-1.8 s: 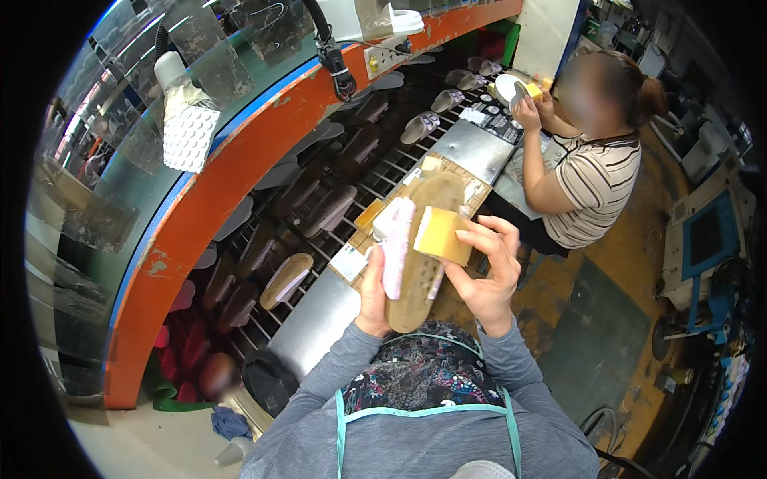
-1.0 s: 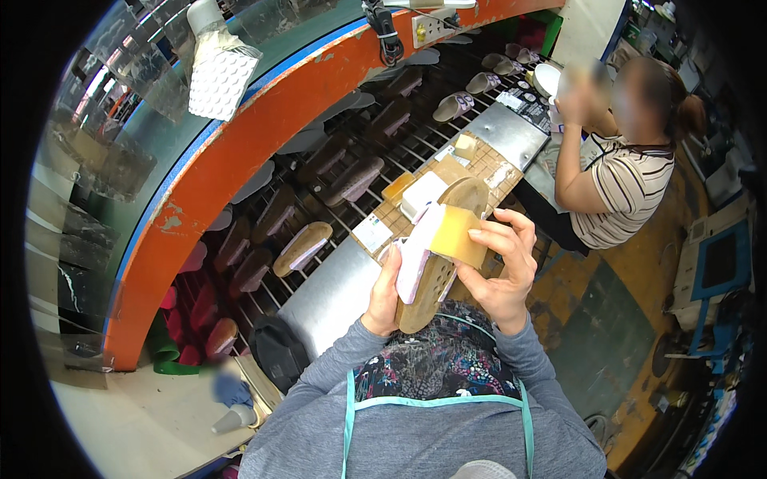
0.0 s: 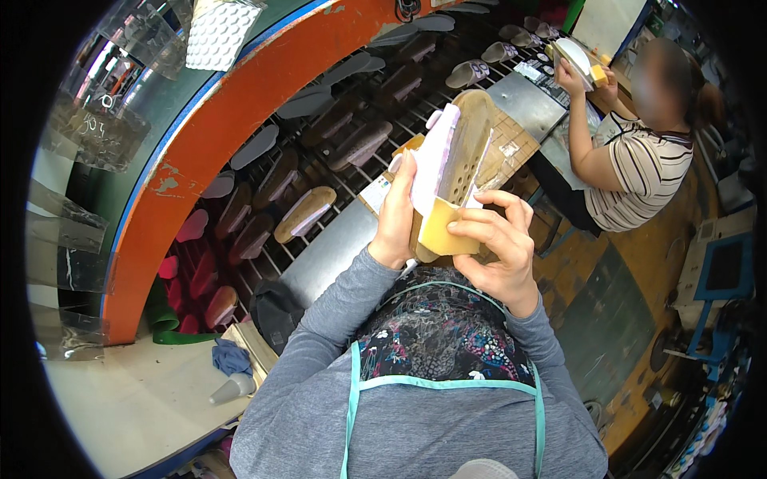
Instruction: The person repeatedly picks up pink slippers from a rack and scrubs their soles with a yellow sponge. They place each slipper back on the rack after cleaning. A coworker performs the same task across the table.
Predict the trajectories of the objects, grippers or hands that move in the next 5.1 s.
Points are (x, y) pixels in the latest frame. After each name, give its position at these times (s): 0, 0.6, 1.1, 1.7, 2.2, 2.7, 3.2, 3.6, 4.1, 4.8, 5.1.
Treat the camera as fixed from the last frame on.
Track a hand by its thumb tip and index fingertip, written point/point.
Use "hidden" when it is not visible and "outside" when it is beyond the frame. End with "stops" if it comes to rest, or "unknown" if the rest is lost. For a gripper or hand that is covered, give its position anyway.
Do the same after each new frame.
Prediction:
pink-strapped cork slipper: (452, 171) (409, 150) (386, 145) (384, 156) (374, 150) (421, 155) (344, 178) (322, 219) (428, 191) (441, 214) (441, 208)
yellow sponge: (449, 229) (447, 235) (429, 223) (439, 216) (422, 228) (449, 234) (491, 215) (484, 217) (442, 234) (463, 191) (459, 205)
left hand: (404, 149)/(449, 138) (359, 166)/(402, 139) (335, 159)/(371, 135) (333, 171)/(366, 147) (329, 158)/(360, 136) (379, 146)/(414, 132) (262, 244)/(277, 182) (294, 190)/(323, 162) (399, 139)/(426, 142) (425, 155)/(446, 172) (427, 145)/(444, 166)
right hand: (460, 250)/(452, 227) (440, 250)/(457, 218) (431, 241)/(440, 214) (433, 232)/(449, 212) (428, 247)/(425, 222) (454, 254)/(449, 233) (491, 223)/(494, 208) (487, 223)/(488, 207) (452, 255)/(443, 228) (474, 214)/(468, 183) (469, 225)/(458, 198)

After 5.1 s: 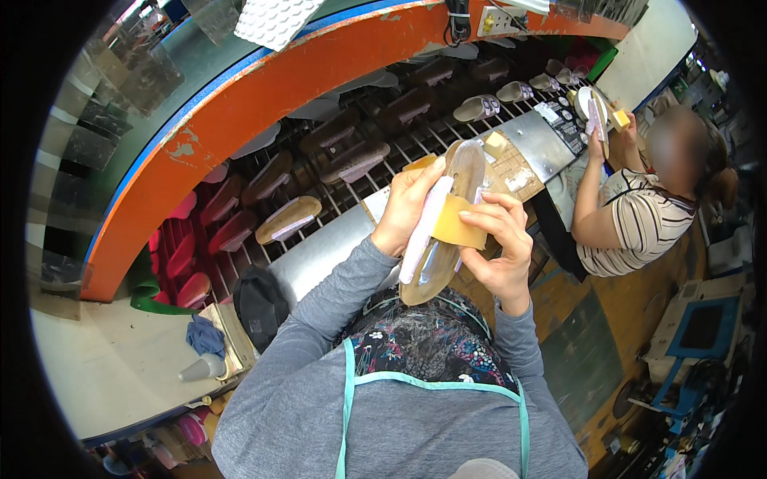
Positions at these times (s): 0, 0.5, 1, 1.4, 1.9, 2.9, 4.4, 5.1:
pink-strapped cork slipper: (441, 224) (442, 189) (410, 162) (397, 175) (382, 182) (384, 172) (412, 186) (429, 199)
yellow sponge: (460, 223) (440, 255) (437, 256) (432, 253) (458, 240) (416, 242) (451, 245) (447, 230)
left hand: (438, 161)/(451, 184) (428, 124)/(445, 139) (362, 118)/(392, 129) (340, 131)/(372, 126) (330, 140)/(366, 131) (331, 129)/(362, 124) (388, 135)/(410, 141) (421, 141)/(438, 160)
right hand: (466, 245)/(461, 215) (451, 276)/(443, 248) (436, 277)/(445, 245) (426, 268)/(444, 245) (448, 249)/(469, 229) (417, 263)/(415, 235) (456, 263)/(456, 237) (450, 247)/(451, 222)

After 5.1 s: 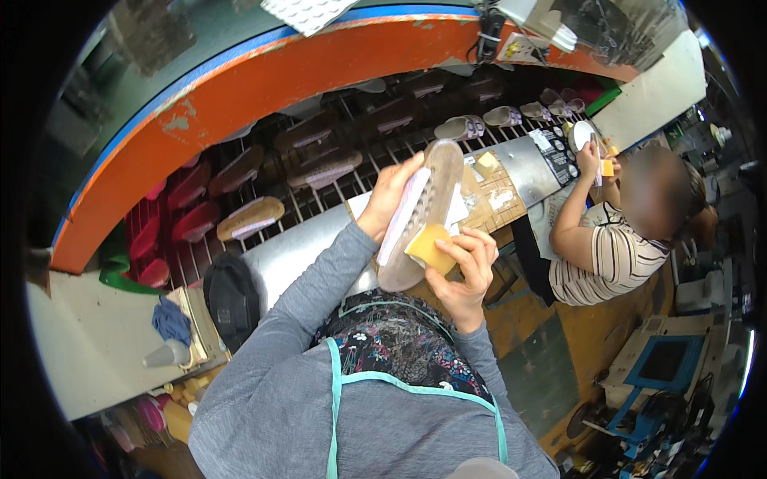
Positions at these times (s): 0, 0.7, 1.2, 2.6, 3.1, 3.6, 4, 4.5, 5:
pink-strapped cork slipper: (419, 216) (416, 244) (368, 161) (389, 151) stops
yellow sponge: (431, 248) (486, 188) (510, 254) (421, 240) (451, 247) (449, 248) (449, 251) stops
left hand: (418, 155)/(431, 176) (430, 200)/(432, 217) (331, 150)/(346, 148) (402, 269)/(406, 278) (405, 257)/(418, 263) stops
right hand: (431, 265)/(438, 241) (476, 201)/(498, 182) (508, 256)/(524, 251) (439, 244)/(423, 238) (464, 256)/(450, 245) (462, 258)/(443, 246) stops

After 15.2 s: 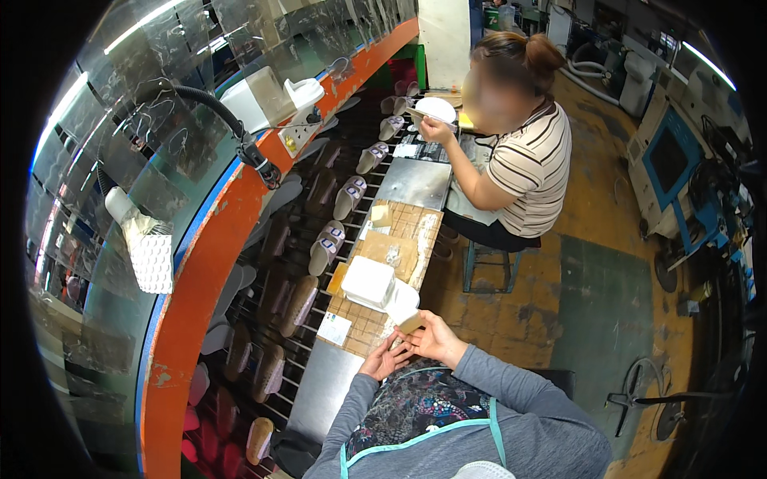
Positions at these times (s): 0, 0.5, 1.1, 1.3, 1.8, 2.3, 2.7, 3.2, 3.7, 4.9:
yellow sponge: (407, 320) (406, 319) (405, 320) (405, 321) (405, 320) (410, 319) (423, 320) (429, 319) (425, 299) (397, 327)
pink-strapped cork slipper: (326, 247) (326, 247) (326, 247) (326, 247) (326, 247) (326, 247) (324, 246) (300, 237) (328, 358) (350, 330)
left hand: (385, 338)/(399, 330) (384, 338)/(398, 331) (384, 338)/(398, 331) (384, 339)/(398, 332) (383, 339)/(397, 333) (338, 312)/(358, 308) (302, 254)/(314, 252) (273, 263)/(293, 251) (326, 385)/(342, 387) (352, 321)/(383, 304)
right hand: (418, 311)/(405, 314) (418, 311)/(404, 315) (417, 312)/(403, 315) (416, 312)/(402, 315) (416, 311)/(400, 316) (420, 312)/(407, 317) (435, 315)/(425, 319) (428, 320)/(439, 309) (426, 307)/(423, 293) (411, 332)/(398, 311)

